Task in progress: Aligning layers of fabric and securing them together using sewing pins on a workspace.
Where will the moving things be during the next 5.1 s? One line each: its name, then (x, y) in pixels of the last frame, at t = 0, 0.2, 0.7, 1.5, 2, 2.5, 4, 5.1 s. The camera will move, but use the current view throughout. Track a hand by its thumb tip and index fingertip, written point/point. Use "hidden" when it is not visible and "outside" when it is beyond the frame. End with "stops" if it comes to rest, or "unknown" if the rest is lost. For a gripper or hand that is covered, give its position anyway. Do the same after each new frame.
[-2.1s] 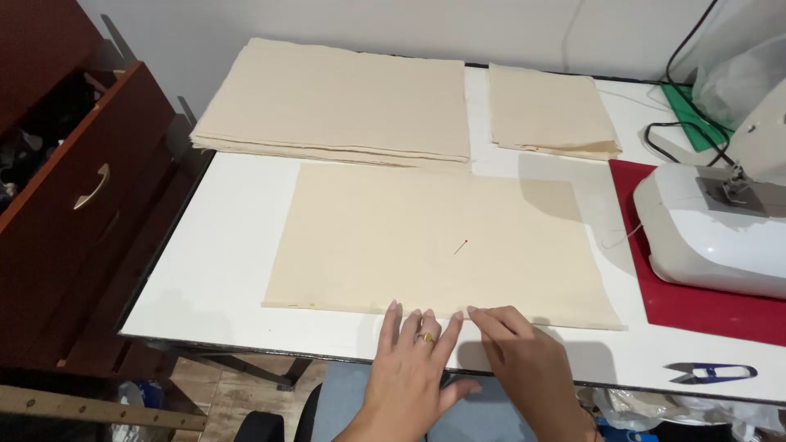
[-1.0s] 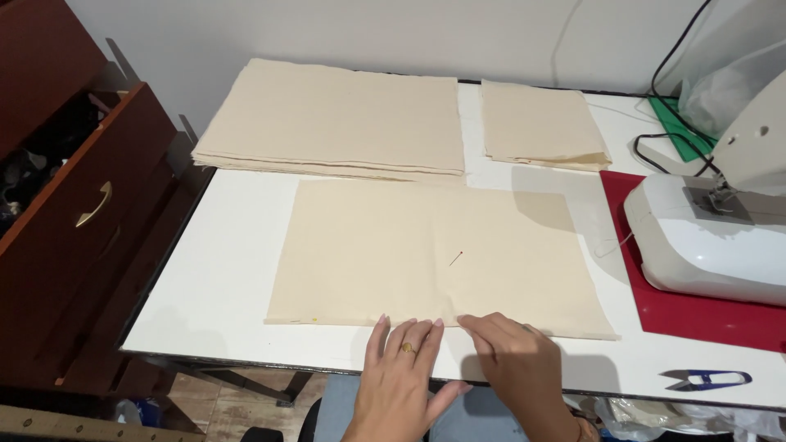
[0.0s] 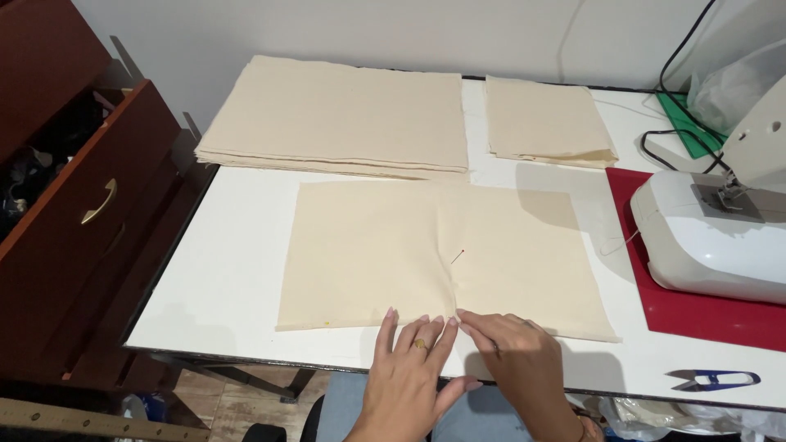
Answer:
beige fabric sheet: (442, 255) (439, 251) (429, 255) (421, 267) (384, 261) (384, 263) (393, 260) (390, 260)
dark-headed sewing pin: (458, 322) (390, 332) stops
left hand: (477, 378)/(454, 320) (465, 380)/(441, 333) (451, 376)/(425, 327) (340, 289)/(326, 263) (419, 371)/(413, 336) (438, 385)/(421, 342) (479, 404)/(461, 341) (514, 416)/(499, 343)
right hand: (467, 327)/(461, 316) (476, 336)/(472, 313) (459, 354)/(451, 326) (468, 356)/(462, 348) (430, 341)/(431, 336) (430, 338)/(440, 340) (485, 344)/(492, 346) (527, 352)/(535, 357)

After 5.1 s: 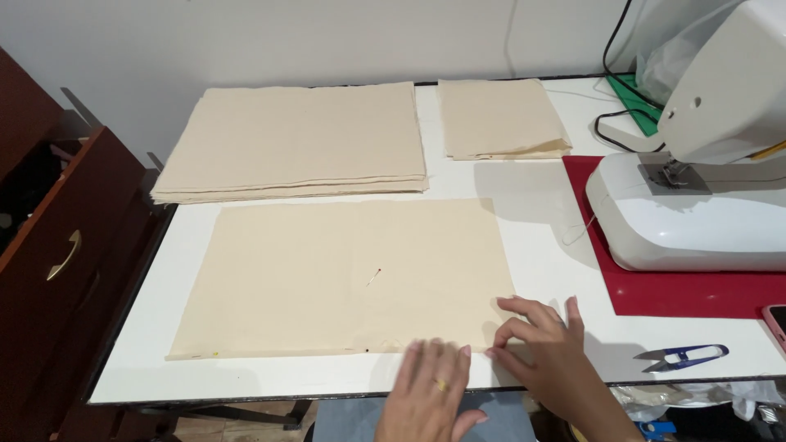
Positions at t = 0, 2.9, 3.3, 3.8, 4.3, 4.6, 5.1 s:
dark-headed sewing pin: (375, 276) (486, 293) (516, 341) (503, 347) (501, 345) (495, 347) (487, 346)
right hand: (495, 353)/(502, 357) (493, 300)/(481, 299) (528, 352)/(518, 345) (526, 349)/(508, 345) (523, 359)/(510, 347) (527, 353)/(505, 348) (504, 347)/(494, 341)

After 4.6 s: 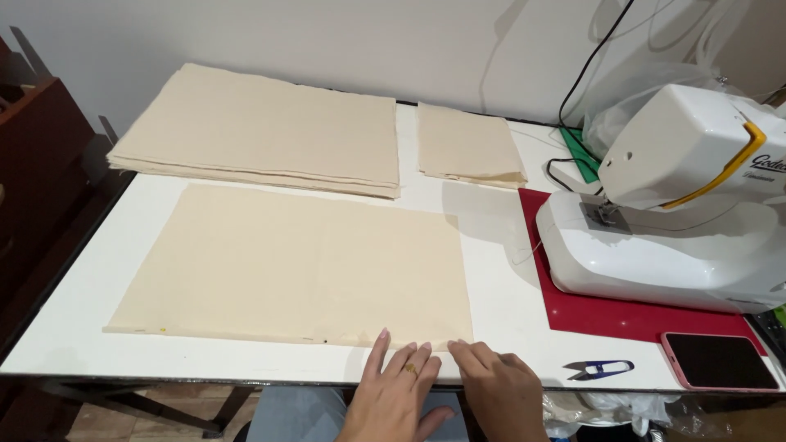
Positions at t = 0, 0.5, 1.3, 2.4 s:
beige fabric sheet: (305, 268) (305, 270) (310, 272) (390, 266)
left hand: (454, 411)/(435, 359) (456, 424)/(424, 385) (452, 417)/(426, 379) (273, 359)/(289, 319)
right hand: (474, 355)/(456, 349) (455, 347)/(448, 339) (473, 368)/(463, 351) (535, 224)/(533, 220)

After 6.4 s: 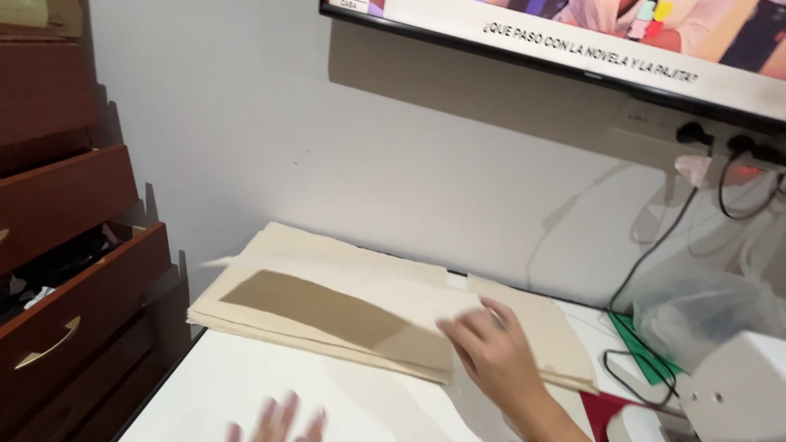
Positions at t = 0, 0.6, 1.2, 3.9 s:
beige fabric sheet: (350, 289) outside outside hidden
left hand: outside/(314, 402) outside outside unknown
right hand: (453, 333)/(442, 328) outside outside outside

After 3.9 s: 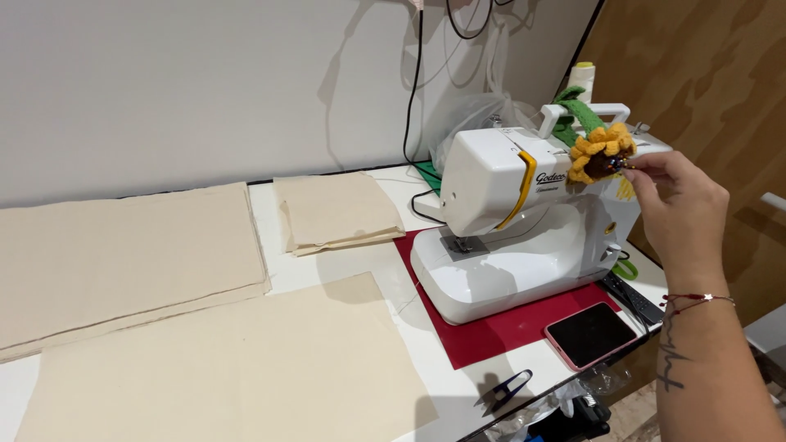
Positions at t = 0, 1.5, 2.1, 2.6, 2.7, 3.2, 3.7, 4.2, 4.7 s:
bunch of three sewing pins: (621, 163) (253, 394) (248, 398) stops
right hand: (631, 171)/(632, 168) (265, 376)/(256, 381) outside outside outside outside outside stops

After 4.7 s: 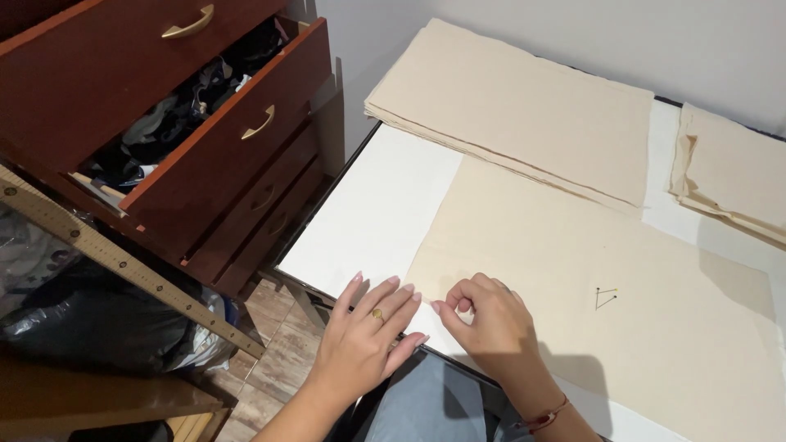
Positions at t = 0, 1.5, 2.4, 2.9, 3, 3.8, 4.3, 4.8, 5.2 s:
left hand: (427, 332)/(421, 297) (453, 369)/(441, 313) (472, 393)/(459, 319) (492, 396)/(476, 329) (495, 402)/(484, 331) (526, 433)/(521, 352) outside/(544, 363) outside/(571, 373) outside/(579, 379)
right hand: (437, 304)/(451, 315) (477, 330)/(485, 337) (493, 338)/(497, 347) (508, 350)/(517, 356) (507, 350)/(518, 356) (541, 370)/(550, 373) (564, 378)/(574, 384) (574, 389)/(590, 396) (598, 391)/(607, 400)

